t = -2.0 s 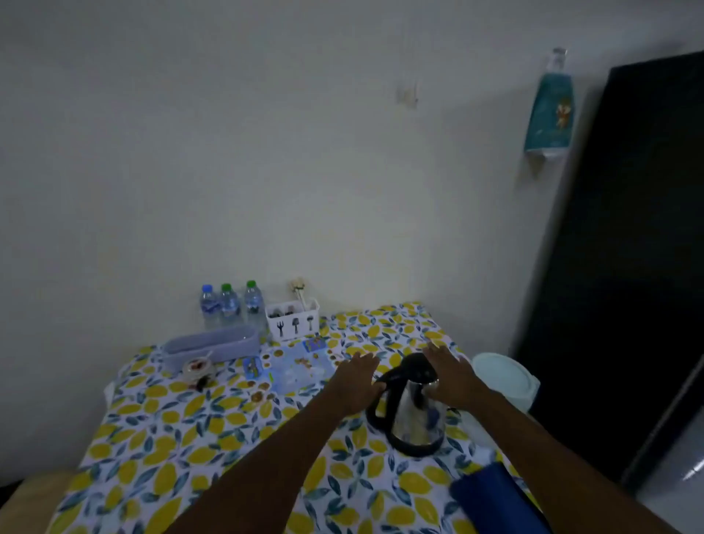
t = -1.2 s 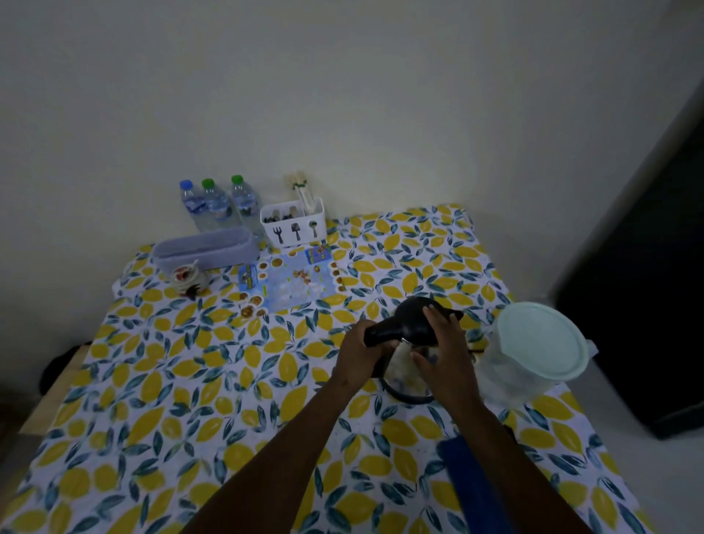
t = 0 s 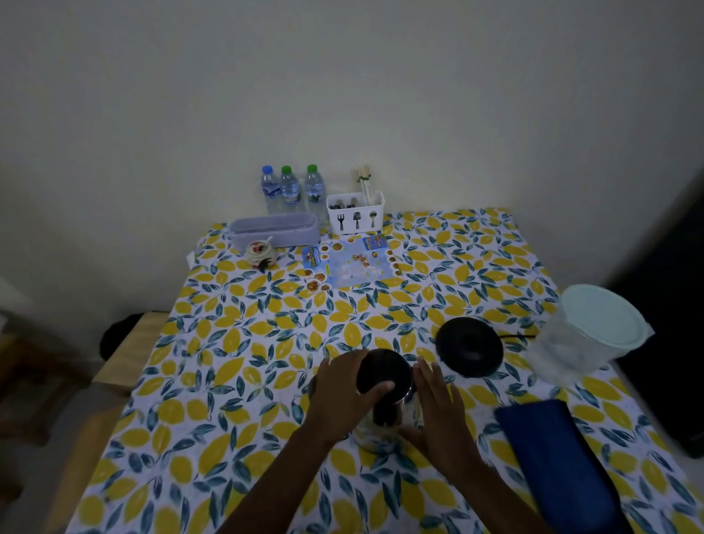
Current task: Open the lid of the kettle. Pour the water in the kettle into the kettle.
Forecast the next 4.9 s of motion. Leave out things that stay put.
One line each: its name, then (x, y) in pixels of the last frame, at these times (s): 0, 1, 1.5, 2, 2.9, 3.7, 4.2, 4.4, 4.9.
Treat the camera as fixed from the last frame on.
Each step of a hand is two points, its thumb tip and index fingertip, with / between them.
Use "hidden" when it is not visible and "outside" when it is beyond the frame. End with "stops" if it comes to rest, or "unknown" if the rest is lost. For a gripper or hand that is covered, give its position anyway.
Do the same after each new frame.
clear plastic pitcher with mint lid: (585, 336) (585, 336) (585, 336) (585, 336) (587, 340) (510, 367) (465, 376) (463, 369) (459, 360)
left hand: (392, 381)/(372, 354) (300, 375)/(303, 358) (393, 409)/(387, 370) (578, 390)/(575, 357) (612, 373)/(612, 331) (542, 404)/(539, 330) (494, 412)/(459, 336) (490, 407)/(451, 331) (479, 392)/(430, 331)
right hand: (392, 426)/(418, 366) (381, 442)/(409, 379) (426, 452)/(449, 403) (606, 425)/(630, 405) (640, 329)/(644, 360) (556, 341)/(586, 372) (489, 329)/(514, 352) (480, 323)/(512, 345) (458, 317)/(489, 337)

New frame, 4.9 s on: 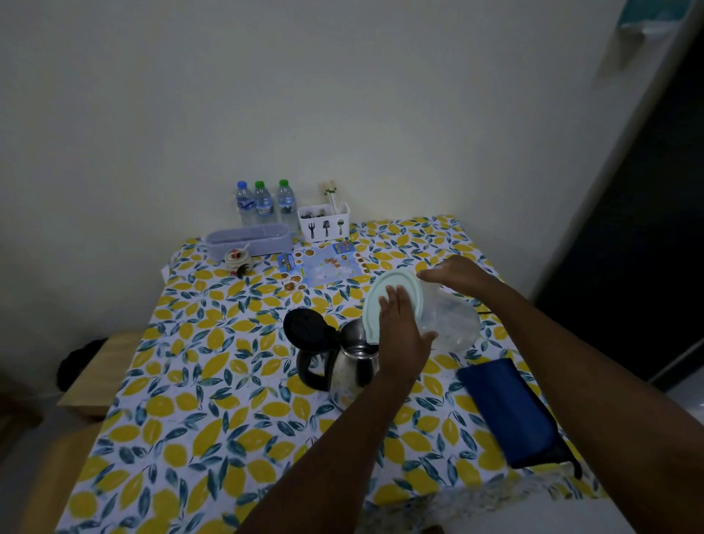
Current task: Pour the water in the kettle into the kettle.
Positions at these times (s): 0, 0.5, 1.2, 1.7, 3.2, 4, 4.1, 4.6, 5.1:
clear plastic pitcher with mint lid: (421, 315) (423, 308) (424, 307) (421, 308) (505, 294) (515, 302) stops
left hand: (438, 331)/(397, 289) (437, 324)/(393, 285) (437, 324)/(394, 283) (434, 326)/(390, 285) (521, 317)/(520, 281) (517, 315)/(521, 292) (508, 319)/(511, 296) (411, 335)/(406, 312) (322, 337)/(280, 317)
right hand: (418, 276)/(441, 289) (412, 269)/(438, 280) (414, 268)/(440, 278) (410, 268)/(439, 278) (538, 273)/(531, 290) (556, 308)/(565, 297) (552, 316)/(565, 300) (429, 354)/(445, 316) (372, 374)/(394, 329)

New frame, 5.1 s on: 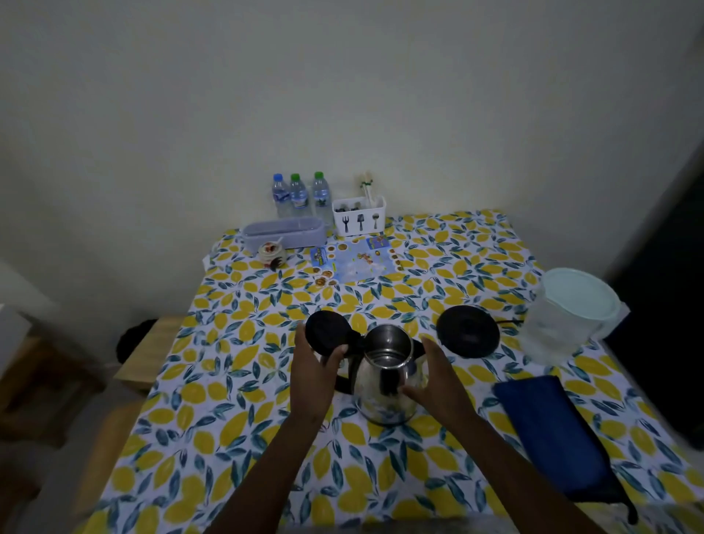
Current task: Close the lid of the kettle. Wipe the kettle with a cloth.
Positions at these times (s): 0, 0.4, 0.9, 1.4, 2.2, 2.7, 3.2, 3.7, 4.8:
dark blue cloth: (554, 436) (554, 436) (554, 436) (554, 436) (540, 423) (460, 350) (396, 345) (385, 346) (418, 352)
left hand: (344, 346)/(302, 320) (402, 349)/(401, 313) (409, 350)/(401, 325) (473, 389)/(472, 368) (486, 390)/(479, 377) (391, 335)/(382, 325) (345, 356)/(342, 345) (343, 354)/(338, 342) (400, 350)/(371, 323)
right hand: (397, 386)/(423, 338) (401, 383)/(416, 339) (411, 388)/(425, 339) (492, 425)/(504, 388) (538, 423)/(535, 400) (455, 340)/(449, 315) (380, 335)/(369, 320) (372, 342)/(365, 325) (418, 323)/(406, 329)

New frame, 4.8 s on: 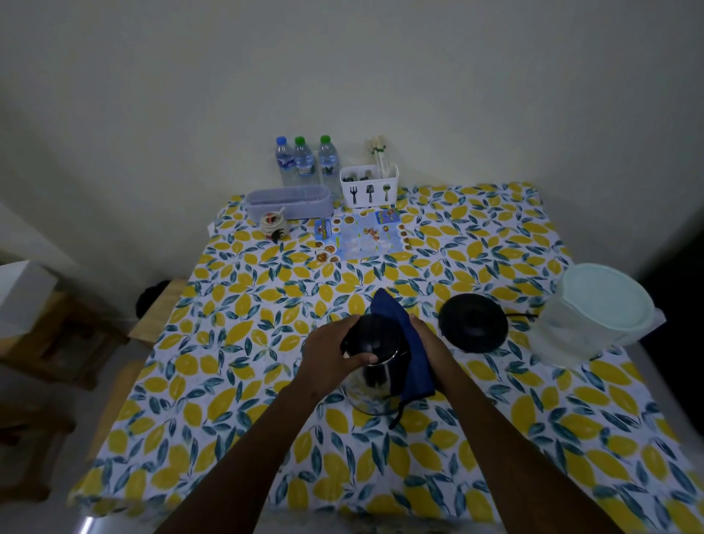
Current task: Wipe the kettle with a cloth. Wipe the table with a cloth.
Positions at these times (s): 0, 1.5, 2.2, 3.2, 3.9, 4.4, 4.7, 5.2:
steel electric kettle with black lid and handle: (374, 366) (379, 361) (377, 306) stops
dark blue cloth: (407, 350) (413, 411) (425, 385) (387, 433) (384, 441) (429, 386) (420, 441) (568, 437)
left hand: (380, 353)/(357, 316) (347, 348)/(333, 345) (353, 303)/(341, 308) (333, 471)/(306, 407) (333, 470)/(306, 406) (333, 470)/(306, 406) (334, 469)/(307, 406) (436, 448)/(426, 402)
right hand: (410, 318)/(397, 324) (408, 403)/(417, 379) (399, 401)/(410, 362) (381, 465)/(368, 443) (384, 481)/(368, 450) (408, 380)/(407, 358) (420, 489)/(406, 445) (532, 437)/(543, 408)

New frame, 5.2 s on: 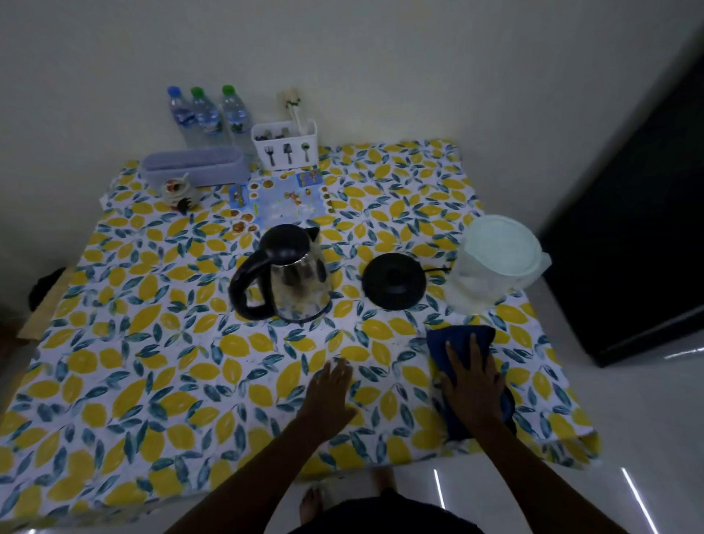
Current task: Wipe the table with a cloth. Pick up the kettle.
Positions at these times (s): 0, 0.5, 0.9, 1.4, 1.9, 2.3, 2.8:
steel electric kettle with black lid and handle: (295, 275) (295, 275) (295, 275) (295, 275) (293, 276) (306, 267) (390, 254)
dark blue cloth: (470, 377) (478, 373) (463, 352) stops
left hand: (357, 405)/(348, 363) (379, 407)/(367, 364) (372, 388)/(355, 355) (287, 314)/(279, 291) (267, 279)/(252, 263) (285, 251)/(277, 264) (375, 228)/(367, 225)
right hand: (443, 380)/(454, 354) (443, 380)/(461, 354) (433, 378)/(445, 351) (319, 314)/(326, 265) (288, 284)/(286, 230) (312, 273)/(313, 220) (391, 259)/(412, 209)

